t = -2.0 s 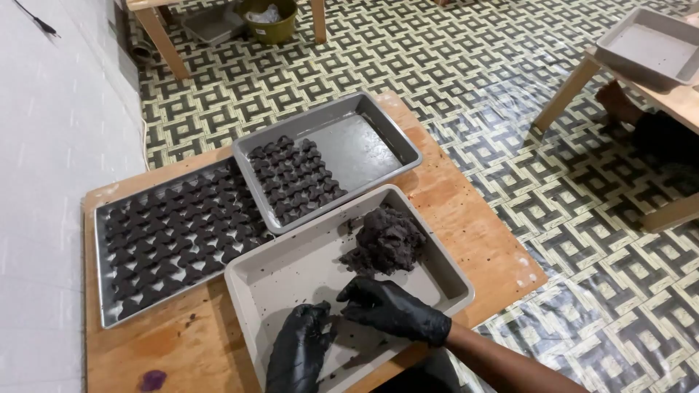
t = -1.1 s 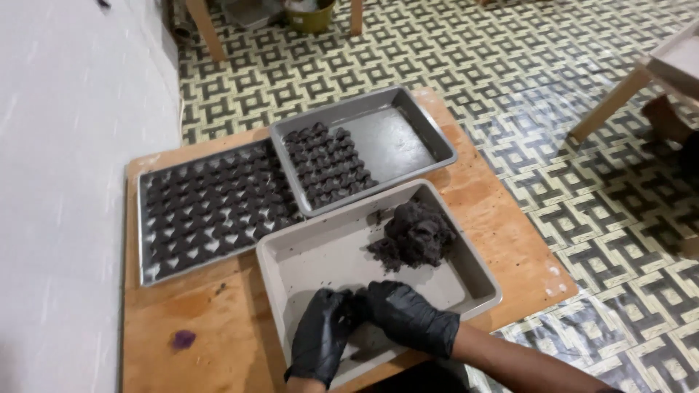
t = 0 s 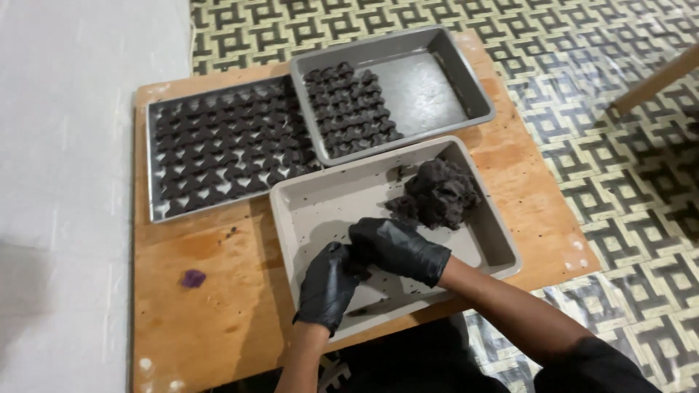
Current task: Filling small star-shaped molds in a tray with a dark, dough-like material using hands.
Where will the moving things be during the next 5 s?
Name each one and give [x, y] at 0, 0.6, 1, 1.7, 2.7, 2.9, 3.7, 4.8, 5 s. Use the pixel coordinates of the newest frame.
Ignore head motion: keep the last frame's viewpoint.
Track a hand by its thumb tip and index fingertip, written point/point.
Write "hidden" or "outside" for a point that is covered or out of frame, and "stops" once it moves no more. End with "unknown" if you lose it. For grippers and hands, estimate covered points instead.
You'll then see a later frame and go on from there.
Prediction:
small metal star-shaped mold: hidden hidden hidden hidden [369, 260] [371, 266] [353, 260] [361, 254] [358, 257]
left hand: [366, 276]/[356, 253] [363, 266]/[364, 248] [364, 265]/[370, 246] [383, 267]/[361, 252] [367, 270]/[361, 262] [367, 267]/[364, 260] [363, 269]/[350, 270] [364, 265]/[353, 255] [361, 276]/[352, 255]
right hand: [356, 251]/[352, 242] [380, 262]/[375, 247] [376, 261]/[367, 254] [380, 257]/[369, 247] [390, 281]/[379, 261] [384, 292]/[378, 277] [352, 268]/[346, 244] [363, 237]/[364, 234] [362, 259]/[366, 241]

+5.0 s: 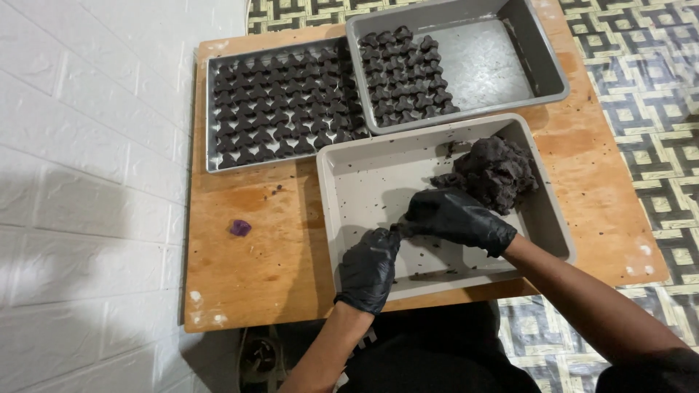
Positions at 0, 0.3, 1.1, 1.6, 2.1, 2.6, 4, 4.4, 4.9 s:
left hand: [396, 250]/[390, 227] [389, 250]/[380, 222] [396, 239]/[386, 228] [401, 236]/[391, 222] [401, 241]/[390, 231] [394, 228]/[389, 226] [388, 237]/[388, 243] [397, 236]/[385, 236] [395, 238]/[385, 236]
right hand: [403, 231]/[408, 214] [405, 221]/[406, 212] [399, 222]/[392, 202] [393, 228]/[390, 205] [395, 222]/[398, 207] [410, 230]/[412, 215] [417, 251]/[404, 233] [412, 236]/[413, 217] [426, 247]/[414, 225]

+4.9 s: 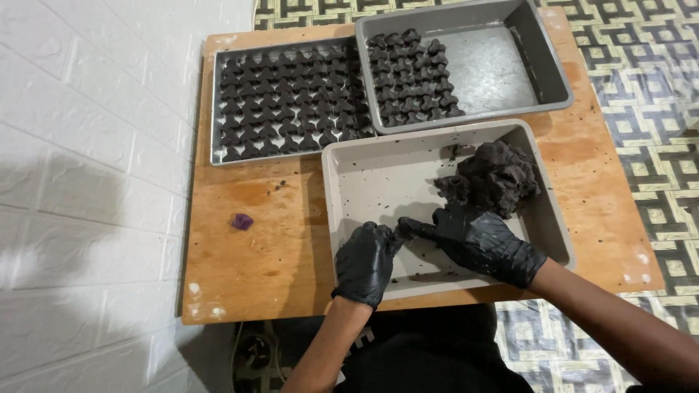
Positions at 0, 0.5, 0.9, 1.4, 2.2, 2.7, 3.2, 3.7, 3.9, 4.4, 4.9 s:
left hand: [398, 240]/[388, 237] [399, 241]/[388, 238] [408, 248]/[386, 217] [407, 231]/[396, 215] [401, 236]/[392, 216] [405, 235]/[398, 238] [398, 236]/[391, 229] stops
right hand: [428, 250]/[417, 228] [428, 253]/[410, 234] [427, 243]/[411, 221] [409, 244]/[405, 223] [424, 244]/[403, 224] [418, 241]/[396, 205] [412, 225]/[414, 225] [413, 225]/[412, 226] [415, 227]/[408, 224] [412, 228]/[411, 226] [410, 242]/[402, 218]

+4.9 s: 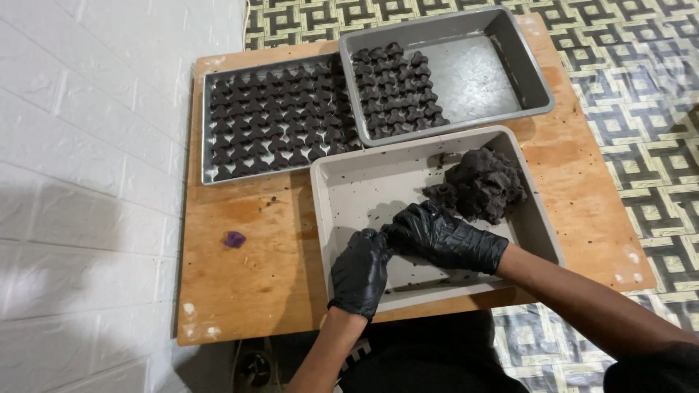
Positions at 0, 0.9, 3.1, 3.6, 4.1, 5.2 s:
small metal star-shaped mold: [388, 238] [388, 239] [361, 219] hidden hidden [387, 240]
star-shaped dark dough piece: hidden hidden [424, 27] [401, 43] [410, 48] [410, 48]
small dark dough lump: hidden hidden [420, 227] [420, 227] [420, 227] [441, 226]
left hand: [386, 248]/[380, 239] [400, 242]/[390, 232] [352, 269]/[347, 257] unknown
right hand: [398, 255]/[389, 231] [401, 248]/[387, 229] [418, 24]/[429, 36] [396, 40]/[397, 36] [414, 39]/[408, 24] [441, 238]/[435, 228]

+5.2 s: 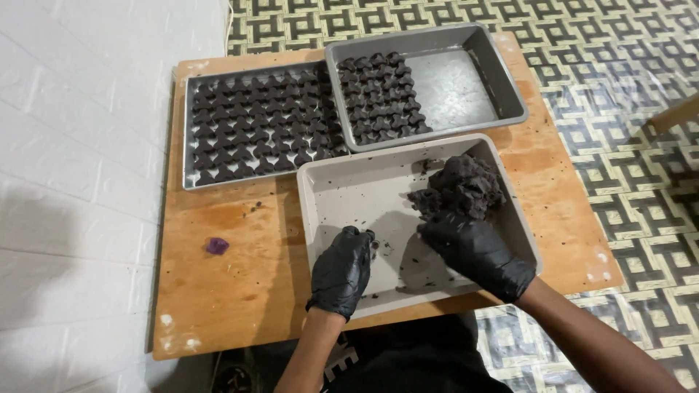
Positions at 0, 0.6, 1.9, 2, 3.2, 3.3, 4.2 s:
small dark dough lump: [426, 230] hidden [395, 272] [405, 242] [387, 250] stops
left hand: [369, 249]/[368, 232] [387, 260]/[376, 234] [382, 257]/[366, 233] [380, 254]/[365, 232] [385, 261]/[375, 242] [387, 261]/[375, 243] [387, 258]/[381, 248]
right hand: [427, 241]/[421, 232] [419, 230]/[422, 217] [396, 274]/[387, 269] [395, 250]/[395, 245] [379, 253]/[377, 237] [385, 245]/[383, 230] [393, 246]/[390, 231]

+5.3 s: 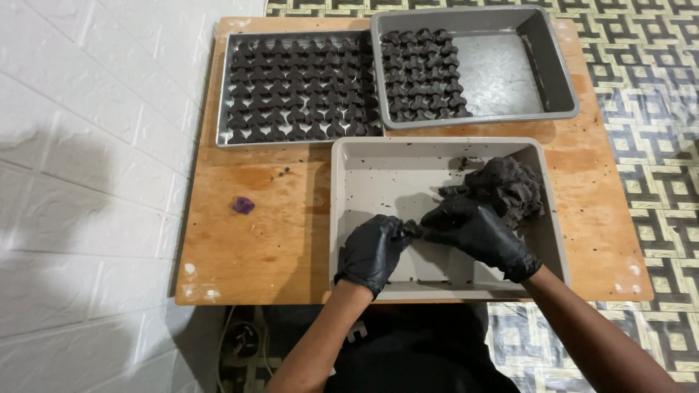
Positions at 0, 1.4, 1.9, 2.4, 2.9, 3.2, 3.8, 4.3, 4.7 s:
left hand: [413, 239]/[400, 236] [406, 238]/[398, 231] [408, 237]/[399, 240] [397, 233]/[393, 231] [398, 236]/[398, 234] [399, 237]/[399, 234] [404, 237]/[401, 234] [410, 242]/[401, 231] [408, 234]/[402, 234]
right hand: [419, 237]/[422, 222] [431, 241]/[420, 220] [421, 243]/[415, 231] [434, 243]/[416, 226] [436, 245]/[413, 227] [420, 242]/[416, 224] [405, 232]/[405, 211] [416, 216]/[416, 209] [422, 229]/[424, 212]

